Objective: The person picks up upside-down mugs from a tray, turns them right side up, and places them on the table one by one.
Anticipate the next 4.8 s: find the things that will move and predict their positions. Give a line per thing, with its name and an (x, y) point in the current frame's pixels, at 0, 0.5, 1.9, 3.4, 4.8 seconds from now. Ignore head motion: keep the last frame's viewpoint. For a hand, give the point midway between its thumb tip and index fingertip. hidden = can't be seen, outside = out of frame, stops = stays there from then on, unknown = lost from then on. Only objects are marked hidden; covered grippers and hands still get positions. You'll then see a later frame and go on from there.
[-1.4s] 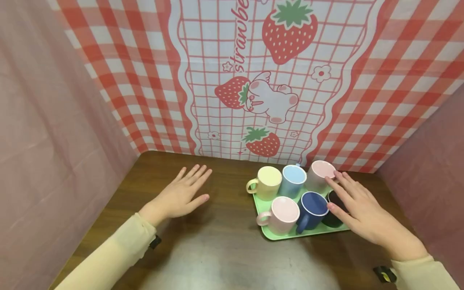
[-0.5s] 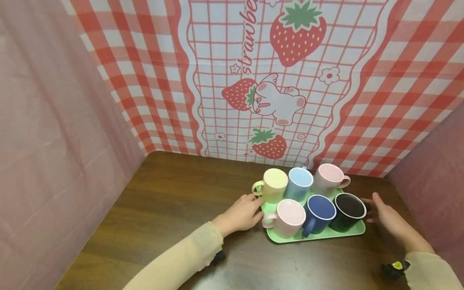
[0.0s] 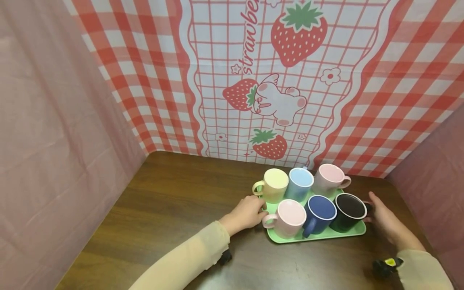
green tray: (312, 215) (308, 215) (259, 215) stops
yellow mug: (274, 184) (272, 185) (231, 182) (230, 184) (225, 174)
pink mug: (329, 179) (327, 180) (288, 187) (290, 181) (290, 181)
pink mug: (290, 218) (286, 217) (230, 215) stops
light blue mug: (299, 184) (297, 183) (257, 184) stops
navy blue mug: (320, 214) (316, 215) (261, 218) (259, 222) (259, 222)
black mug: (348, 213) (345, 214) (290, 223) (288, 226) (288, 226)
left hand: (270, 211) (267, 210) (223, 205) (216, 199) (214, 175)
right hand: (364, 200) (359, 200) (313, 212) (315, 215) (310, 197)

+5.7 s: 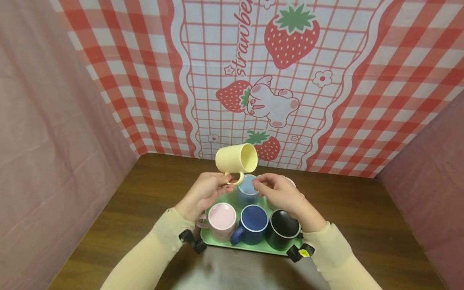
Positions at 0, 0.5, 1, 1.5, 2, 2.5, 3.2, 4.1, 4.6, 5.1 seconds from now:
yellow mug: (236, 160) (245, 158) (247, 158) (250, 156) (273, 153) (313, 152) (325, 169) (322, 174) stops
left hand: (237, 177) (248, 179) (254, 179) (256, 182) (231, 185) (231, 215) stops
right hand: (258, 183) (251, 176) (250, 176) (253, 173) (279, 170) (318, 169) (329, 179) stops

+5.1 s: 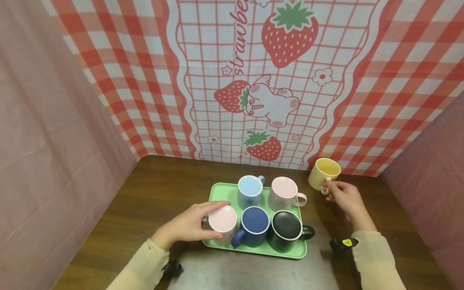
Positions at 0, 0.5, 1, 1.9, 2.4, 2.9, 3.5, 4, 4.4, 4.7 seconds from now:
pink mug: (283, 193) (283, 193) (283, 193) (283, 193) (283, 193) (283, 193) (284, 195) (287, 194) (291, 188) (292, 179)
right hand: (329, 182) (336, 180) (313, 185) (301, 201) (300, 203) (299, 200) (303, 197) (308, 192) (312, 185) (314, 178)

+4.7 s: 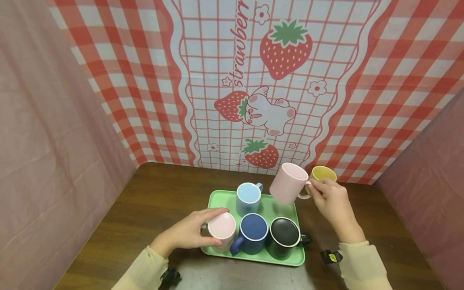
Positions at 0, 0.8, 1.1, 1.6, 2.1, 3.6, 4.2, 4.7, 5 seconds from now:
pink mug: (289, 183) (292, 164) (294, 159) (295, 160) (276, 162) (265, 162) (263, 163) (260, 160) (234, 150)
left hand: (229, 226) (229, 225) (231, 220) (244, 191) (265, 182) (270, 180) (269, 182) (261, 177) (239, 165)
right hand: (310, 184) (298, 179) (297, 179) (288, 182) (274, 186) (265, 186) (264, 189) (270, 188) (288, 193)

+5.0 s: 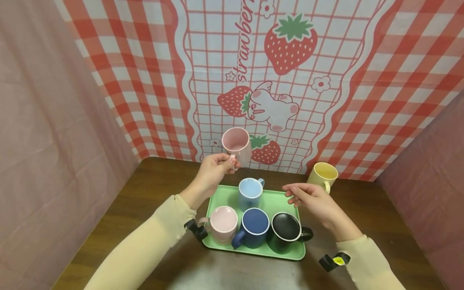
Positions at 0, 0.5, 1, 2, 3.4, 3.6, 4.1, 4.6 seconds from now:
pink mug: (237, 146) (208, 151) (202, 158) (200, 162) stops
left hand: (241, 160) (213, 162) (207, 166) (205, 169) (203, 172) (202, 172) (201, 172) (202, 182)
right hand: (290, 189) (303, 212) (307, 227) (307, 231) stops

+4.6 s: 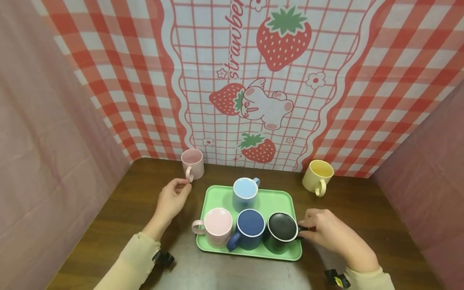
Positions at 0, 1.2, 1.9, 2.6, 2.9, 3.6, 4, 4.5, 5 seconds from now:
pink mug: (218, 226) (218, 226) (218, 226) (218, 224) (220, 222) (218, 193) (218, 176) (220, 160) (230, 163)
left hand: (196, 183) (210, 222) (208, 224) (210, 219) (210, 213) (204, 179) (210, 180) (224, 175) (234, 182)

